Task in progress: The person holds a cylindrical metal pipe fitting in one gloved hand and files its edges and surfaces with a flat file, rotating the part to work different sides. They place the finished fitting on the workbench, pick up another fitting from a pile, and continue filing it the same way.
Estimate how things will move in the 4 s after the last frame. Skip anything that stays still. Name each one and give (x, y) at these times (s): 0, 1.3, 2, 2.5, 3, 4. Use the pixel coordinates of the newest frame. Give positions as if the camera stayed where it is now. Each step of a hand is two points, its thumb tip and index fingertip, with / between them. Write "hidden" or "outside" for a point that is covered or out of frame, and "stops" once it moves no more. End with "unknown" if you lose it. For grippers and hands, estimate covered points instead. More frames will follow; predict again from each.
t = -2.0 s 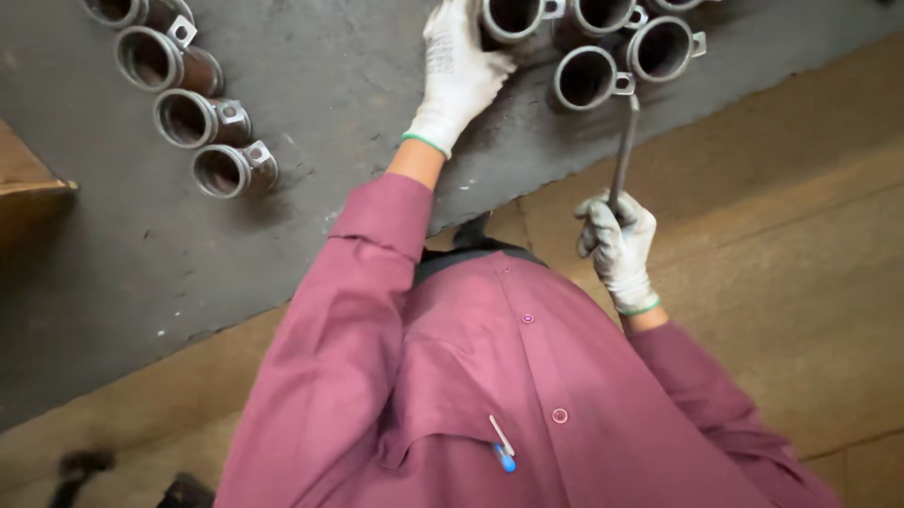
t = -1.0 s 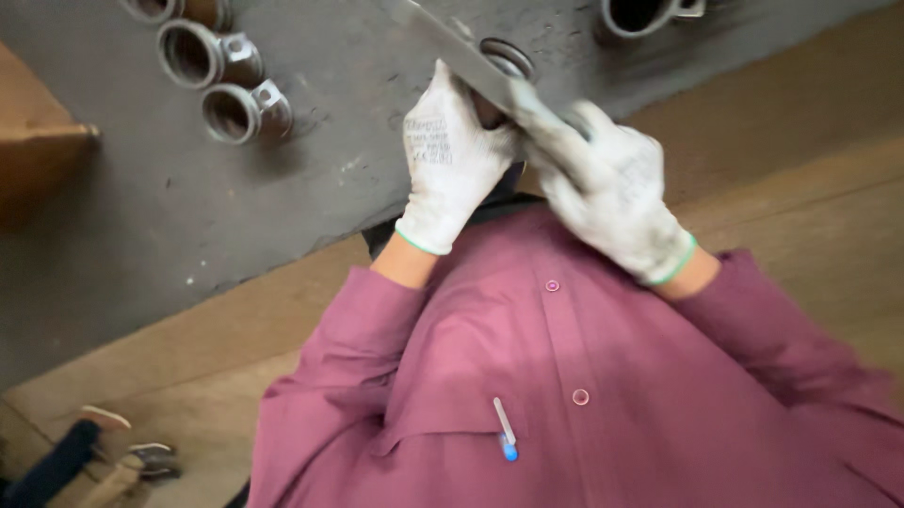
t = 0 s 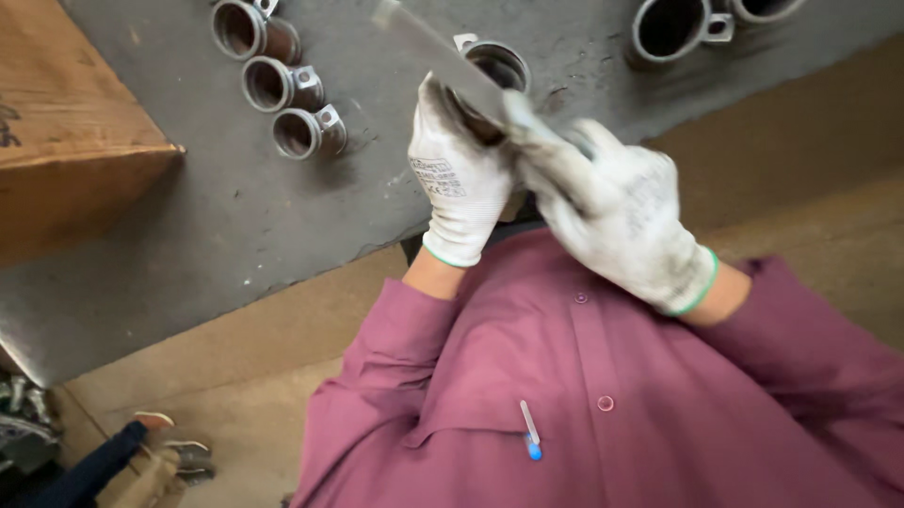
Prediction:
flat metal file: (459, 73) (512, 215) (482, 241) (528, 171) (488, 213) (532, 154)
metal pipe fitting with tab: (487, 90) (543, 181) (533, 196) (510, 214) (509, 171) (437, 181)
left hand: (527, 103)/(451, 65) (556, 221)/(554, 158) (538, 240)/(550, 171) (512, 228)/(530, 165) (519, 194)/(509, 138) (388, 155)/(475, 113)
right hand: (557, 186)/(540, 120) (648, 224)/(570, 194) (637, 235)/(554, 204) (616, 202)/(531, 165) (627, 210)/(555, 182) (601, 180)/(563, 140)

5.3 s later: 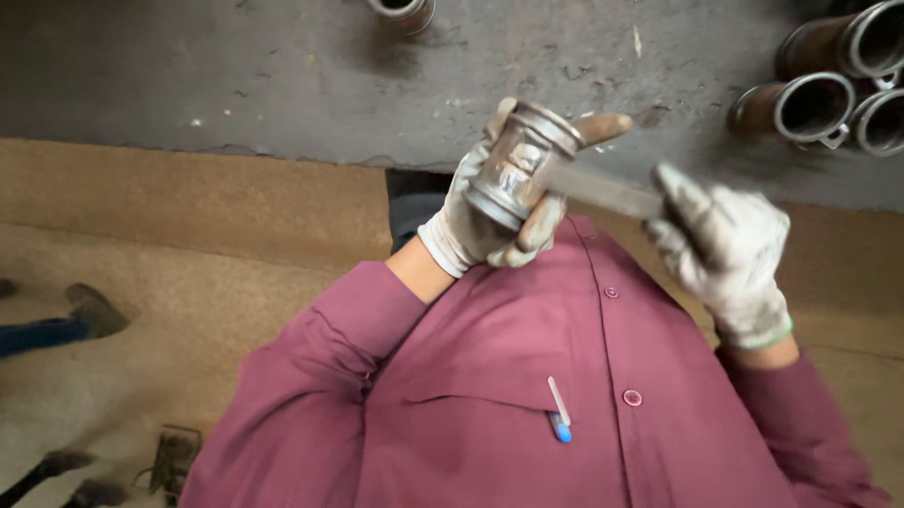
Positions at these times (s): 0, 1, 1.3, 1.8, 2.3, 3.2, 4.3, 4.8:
flat metal file: (616, 195) (658, 109) (659, 133) (725, 257) (681, 216) (588, 211) (720, 153) (638, 67)
metal pipe fitting with tab: (523, 164) (394, 61) (382, 61) stops
metal pipe fitting with tab: (794, 110) (794, 110) (794, 110) (794, 123) (667, 168) (741, 208) (656, 56) (626, 85)
left hand: (496, 96)/(618, 125) (416, 87)/(365, 28) (478, 142)/(446, 137) (748, 153)/(778, 79) (602, 185)/(631, 136) (619, 239)/(680, 170) (643, 97)/outside (604, 123)/(587, 22)
right hand: (667, 211)/(679, 167) (669, 162)/(688, 141) (670, 178)/(679, 160) (692, 281)/(687, 264) (688, 269)/(717, 237) (674, 262)/(639, 209) (707, 231)/(738, 187) (633, 149)/(665, 94)

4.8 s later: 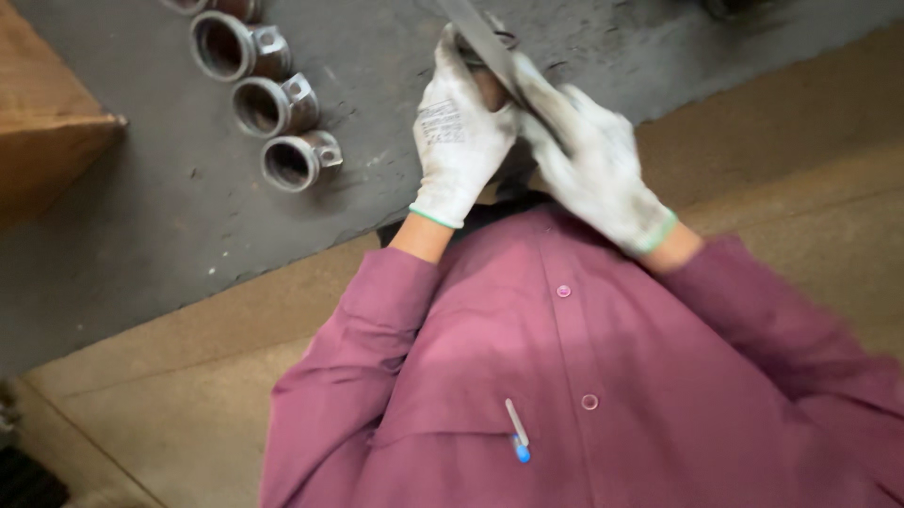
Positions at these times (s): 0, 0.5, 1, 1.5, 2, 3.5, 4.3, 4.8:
flat metal file: (492, 49) (461, 29) (525, 40) (581, 137) (487, 167) (568, 180) (539, 205) (456, 175)
metal pipe fitting with tab: (484, 73) (467, 65) (462, 64) (435, 127) (477, 162) (495, 168) (496, 171) (529, 156)
left hand: (516, 97)/(447, 25) (500, 82)/(436, 26) (498, 78)/(442, 26) (370, 90)/(458, 50) (414, 113)/(502, 74) (447, 133)/(508, 80) (490, 136)/(515, 90) (488, 131)/(519, 70)
right hand: (534, 118)/(530, 57) (523, 110)/(504, 49) (573, 131)/(573, 76) (617, 185)/(621, 134) (593, 212)/(550, 160) (631, 192)/(590, 160) (598, 236)/(551, 187) (585, 224)/(543, 177)

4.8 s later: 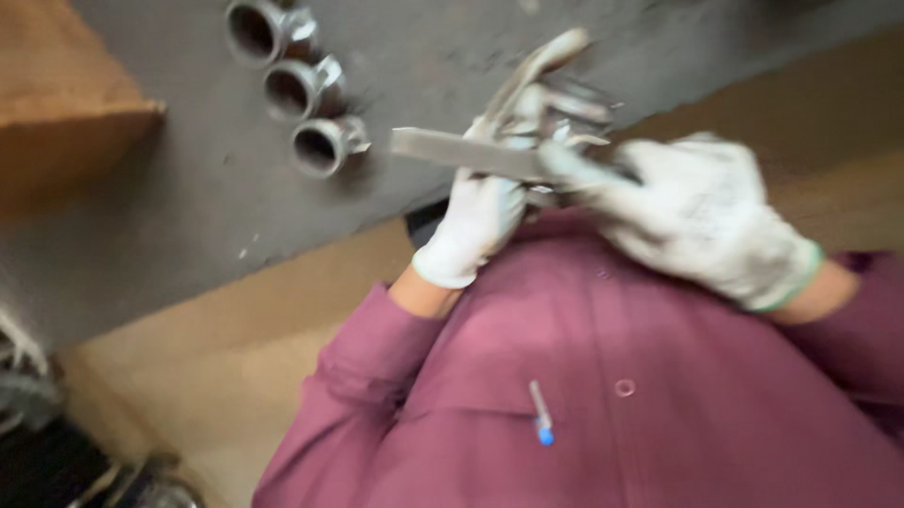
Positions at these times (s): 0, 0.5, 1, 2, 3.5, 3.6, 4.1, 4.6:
flat metal file: (487, 158) (618, 178) (575, 194) (560, 95) (630, 92) (622, 116) (688, 100) (578, 162)
metal pipe fitting with tab: (565, 135) (505, 137) (529, 164) (549, 163) (517, 135) (517, 136) (488, 154) (508, 176)
left hand: (524, 110)/(555, 49) (444, 102)/(508, 36) (493, 152)/(535, 80) (497, 114)/(553, 59) (465, 110)/(521, 82) (468, 107)/(527, 86) (425, 110)/(499, 72) (471, 141)/(508, 85)
right hand: (618, 209)/(576, 160) (683, 211)/(669, 168) (632, 194)/(592, 169) (653, 157)/(635, 111) (662, 142)/(664, 93) (663, 156)/(657, 107) (716, 152)/(734, 106) (638, 206)/(639, 149)

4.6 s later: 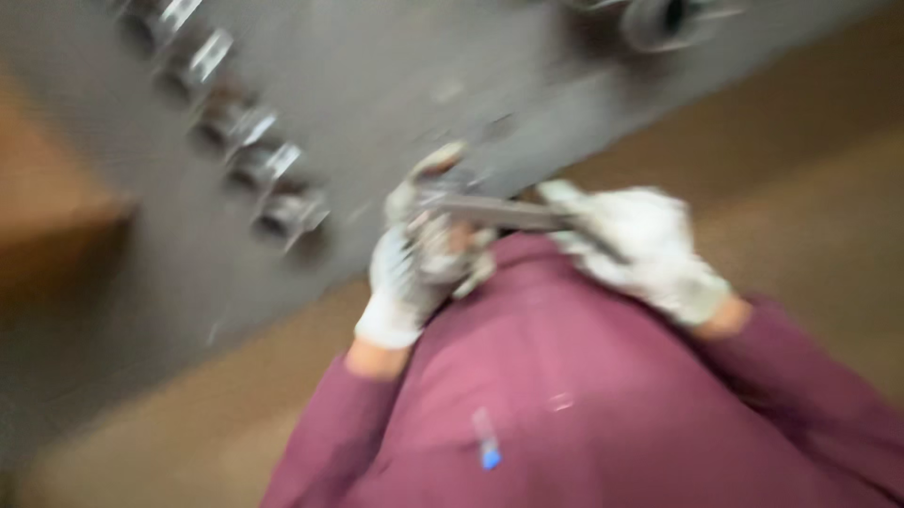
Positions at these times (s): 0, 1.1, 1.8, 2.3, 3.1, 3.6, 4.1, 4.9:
flat metal file: (508, 214) (513, 54) (532, 50) (544, 50) (588, 85) (453, 132) (441, 111) (476, 132)
metal pipe fitting with tab: (449, 233) (438, 141) hidden hidden hidden hidden hidden hidden
metal pipe fitting with tab: hidden hidden outside outside (440, 126) (443, 129) (441, 135) (437, 135)
left hand: (410, 207)/(440, 158) (479, 144)/(447, 65) outside unknown
right hand: (567, 247)/(555, 200) (549, 114)/(554, 89) (557, 93)/(575, 57) (562, 92)/(582, 57) (588, 110)/(596, 101) (508, 170)/(492, 129) (488, 144)/(477, 110) (514, 164)/(502, 124)

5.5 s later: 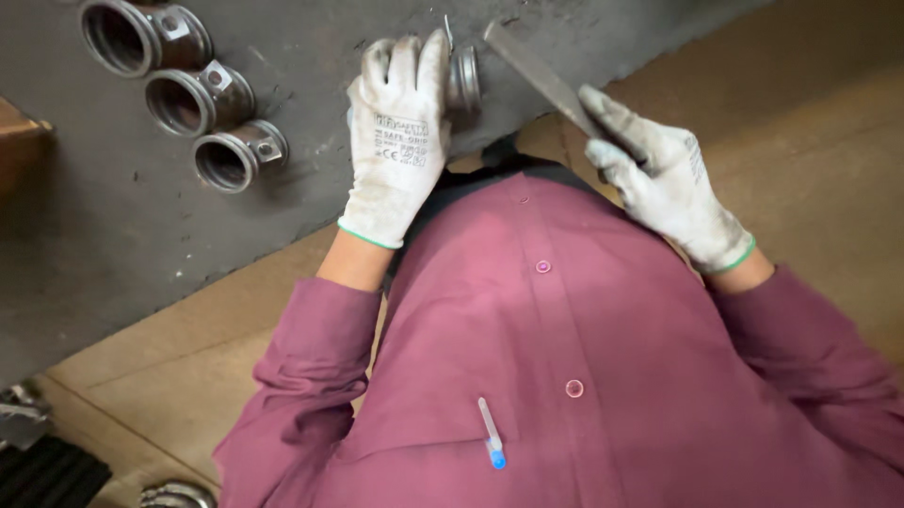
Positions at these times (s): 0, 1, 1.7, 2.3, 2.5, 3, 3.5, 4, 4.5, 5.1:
flat metal file: (544, 82) (555, 93) (524, 68) (523, 113) (542, 98) (600, 80) (560, 87) (564, 15) (504, 40) (529, 63)
metal pipe fitting with tab: (449, 80) (462, 61) (462, 54) (467, 66) (471, 67) (471, 67) (478, 56) (475, 55) (470, 62) (457, 51)
left hand: (434, 120)/(433, 34) (475, 103)/(423, 30) (477, 82)/(429, 39) (476, 100)/(427, 47) (478, 104)/(428, 52) (479, 103)/(433, 38) (481, 106)/(438, 35) (481, 103)/(430, 30) (483, 96)/(431, 35) (472, 87)/(424, 45)
right hand: (590, 144)/(584, 89) (615, 163)/(606, 106) (593, 147)/(566, 96) (597, 167)/(579, 121) (599, 153)/(581, 109) (646, 144)/(634, 92) (631, 161)/(617, 114) (599, 85)/(572, 7) (590, 112)/(558, 49) (586, 135)/(558, 73)

